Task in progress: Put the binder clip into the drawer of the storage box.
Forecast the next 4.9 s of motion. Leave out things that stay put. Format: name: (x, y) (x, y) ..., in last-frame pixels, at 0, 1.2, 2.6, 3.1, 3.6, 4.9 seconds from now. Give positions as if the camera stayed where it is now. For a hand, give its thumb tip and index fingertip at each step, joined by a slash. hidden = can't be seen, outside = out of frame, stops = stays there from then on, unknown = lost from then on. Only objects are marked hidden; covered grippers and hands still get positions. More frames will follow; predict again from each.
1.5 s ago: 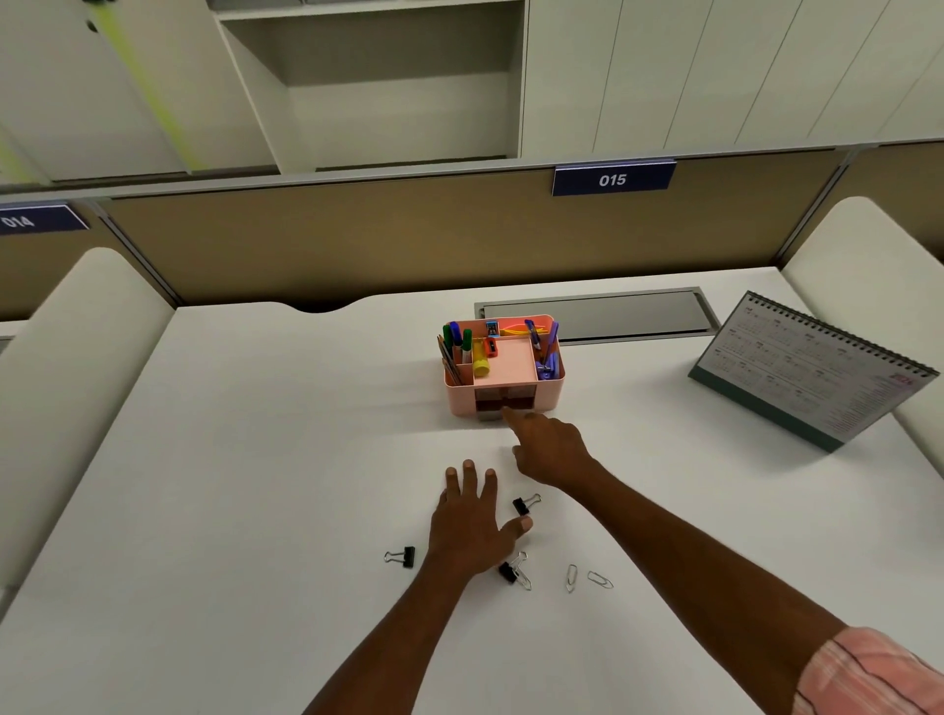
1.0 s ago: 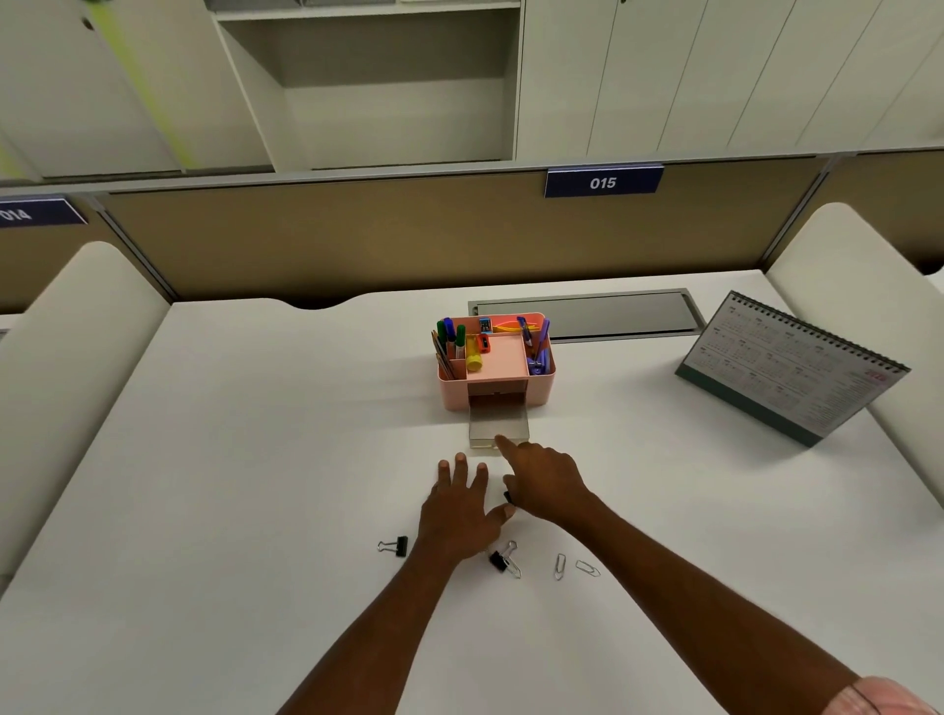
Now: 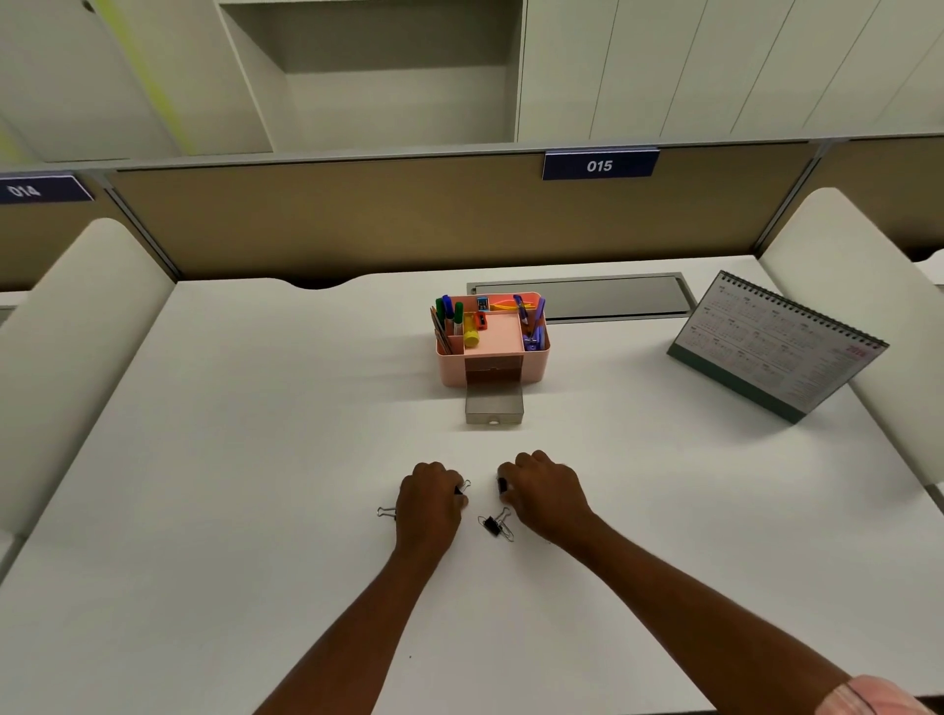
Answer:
black binder clip: (503, 484) (495, 395) hidden hidden (495, 400) (495, 400)
black binder clip: (460, 488) (462, 488) (504, 400) (504, 407) stops
black binder clip: (494, 525) (494, 525) (489, 529) (490, 528) (495, 521) (475, 402)
black binder clip: (388, 512) (388, 512) hidden hidden hidden (408, 520)
left hand: (461, 493)/(458, 486) (460, 492)/(462, 490) (500, 403)/(506, 398) (502, 407)/(508, 396) (485, 418)/(489, 412) (406, 533)/(411, 514)
right hand: (509, 494)/(513, 486) (495, 400)/(498, 389) (503, 533)/(494, 525) (510, 538)/(496, 528) (511, 530)/(506, 524) (474, 404)/(478, 392)

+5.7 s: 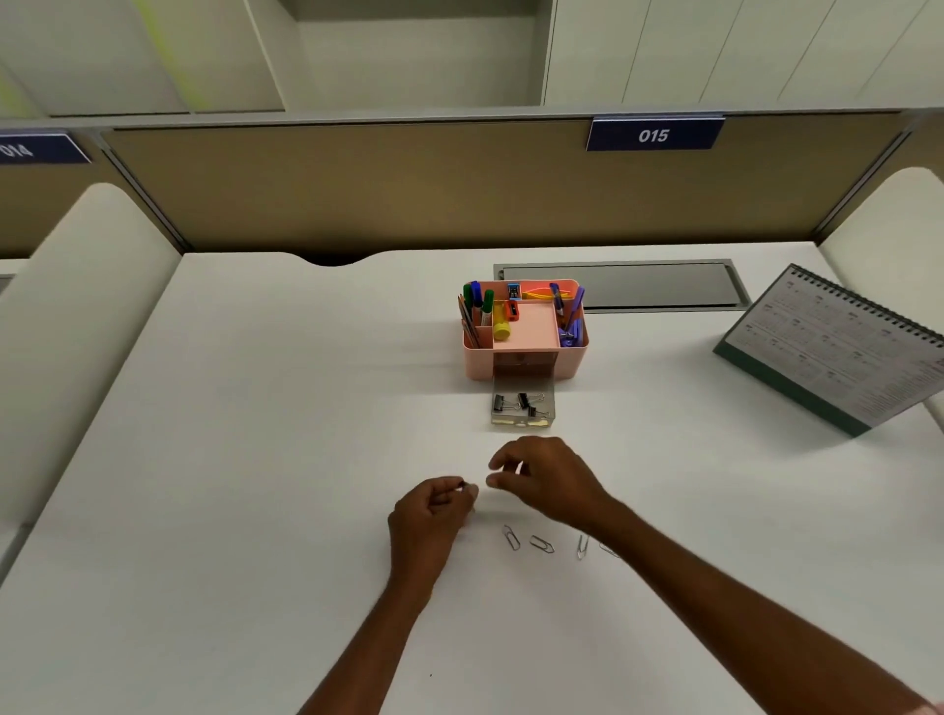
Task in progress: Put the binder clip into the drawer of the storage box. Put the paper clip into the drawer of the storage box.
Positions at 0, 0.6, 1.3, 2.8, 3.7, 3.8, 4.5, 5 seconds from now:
lower clear drawer: (522, 402) (522, 402) (522, 402) (522, 374) (535, 366) (535, 366) (535, 366) hidden
black binder clip: (463, 486) (518, 405) hidden hidden hidden hidden hidden hidden
left hand: (473, 489)/(464, 485) (510, 430)/(510, 425) (490, 449)/(499, 456) (445, 364)/(500, 376) (510, 383)/(498, 355) (514, 380)/(499, 347) (504, 389)/(500, 338) (509, 388)/(501, 341)
right hand: (489, 478)/(495, 466) (529, 410)/(532, 410) (512, 388)/(515, 385) (536, 399)/(540, 378) (516, 395)/(526, 380) (513, 394)/(523, 378) (510, 377)/(511, 364) (512, 364)/(503, 384)

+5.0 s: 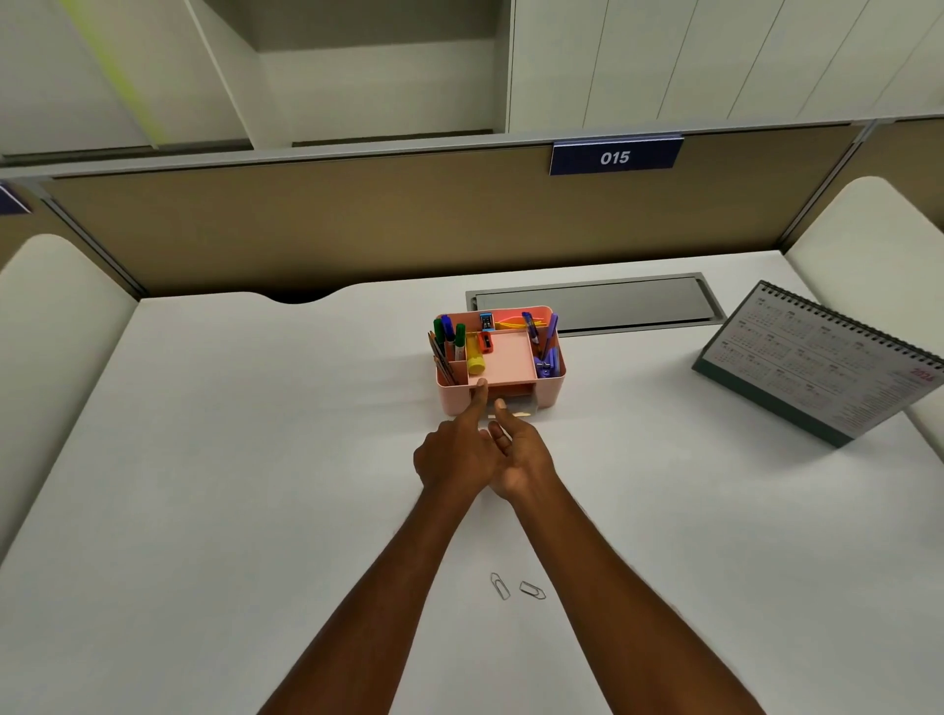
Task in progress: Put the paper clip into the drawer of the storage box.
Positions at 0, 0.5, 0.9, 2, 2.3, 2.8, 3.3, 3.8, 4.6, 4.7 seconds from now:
silver paper clip: (500, 585) (500, 585) (500, 585) (503, 593) (504, 592) (507, 581) (513, 452) (508, 406) hidden hidden
left hand: (487, 426)/(476, 377) (484, 435)/(474, 377) (480, 430)/(468, 371) (500, 588)/(496, 589) (469, 623)/(475, 624) (479, 609)/(481, 609) (512, 451)/(506, 448) (497, 399)/(483, 407) (521, 420)/(514, 414) (544, 450)/(532, 446)
right hand: (489, 400)/(482, 419) (498, 426)/(491, 441) (497, 434)/(491, 447) (546, 642)/(555, 641) (575, 679)/(557, 661) (572, 698)/(549, 668) (569, 693)/(544, 666) (575, 643)/(553, 628) (544, 601)/(549, 587) (547, 560)/(545, 555)

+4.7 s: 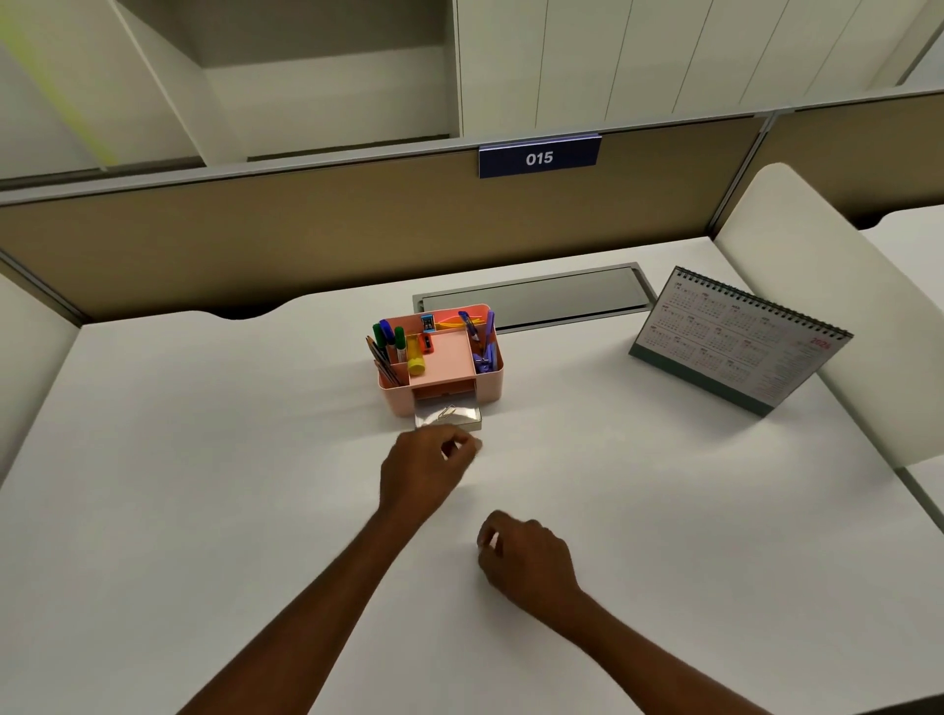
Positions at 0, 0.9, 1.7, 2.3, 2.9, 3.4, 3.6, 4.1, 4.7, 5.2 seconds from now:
silver paper clip: (522, 572) (522, 572) (522, 572) (522, 572) hidden hidden hidden (548, 577) (545, 571) (523, 579)
left hand: (479, 441)/(469, 439) (440, 409)/(440, 407) (424, 396)/(409, 405) (497, 499)/(493, 505) (497, 549)/(499, 537) (499, 565)/(508, 554) (500, 560)/(499, 551) (438, 406)/(438, 404) (441, 408)/(431, 412) (472, 425)/(467, 426)
right hand: (488, 546)/(487, 542) (525, 526)/(523, 531) (538, 540)/(531, 547) (553, 569)/(547, 571) (529, 589)/(540, 596) (542, 598)/(537, 596) (535, 585)/(537, 588) (563, 589)/(570, 596) (557, 601)/(571, 608) (574, 650)/(553, 627)

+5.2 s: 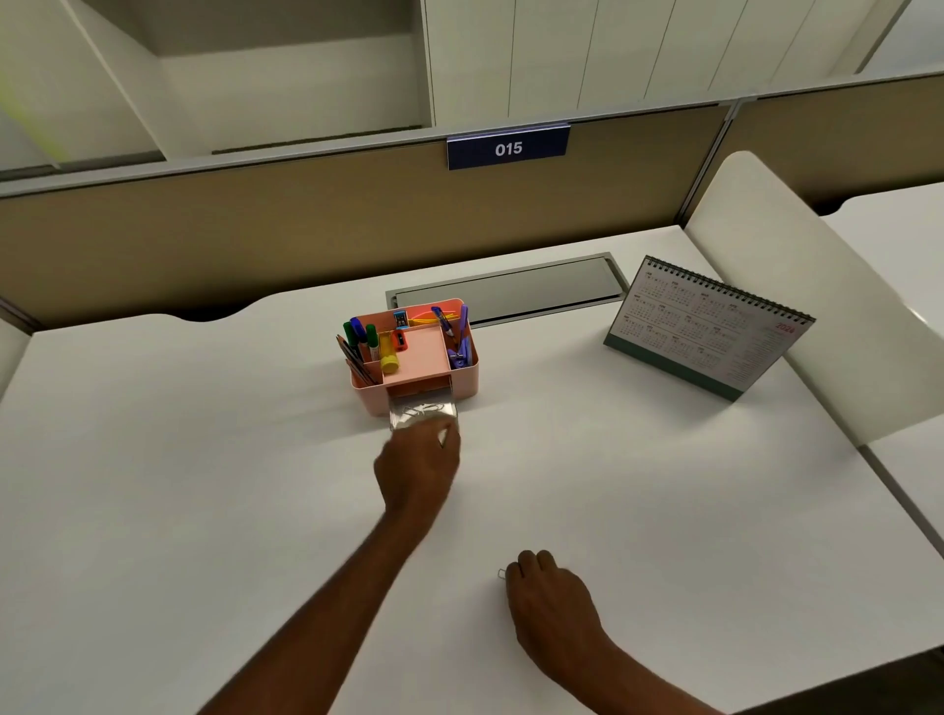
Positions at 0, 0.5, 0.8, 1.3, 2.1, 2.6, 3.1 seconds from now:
upper clear drawer: (423, 410) (423, 410) (423, 410) (423, 410) (423, 410) (421, 404) (419, 388)
left hand: (448, 422)/(443, 423) (490, 559)/(494, 553) (492, 572)/(494, 561) (448, 508)/(443, 489) (376, 451)/(396, 449) (360, 422)/(396, 423) (357, 400)/(392, 395)
right hand: (556, 640)/(534, 619) (544, 633)/(528, 616) (524, 608)/(519, 597) (464, 491)/(466, 493) (443, 385)/(447, 391) (454, 393)/(446, 410) (459, 367)/(449, 386)

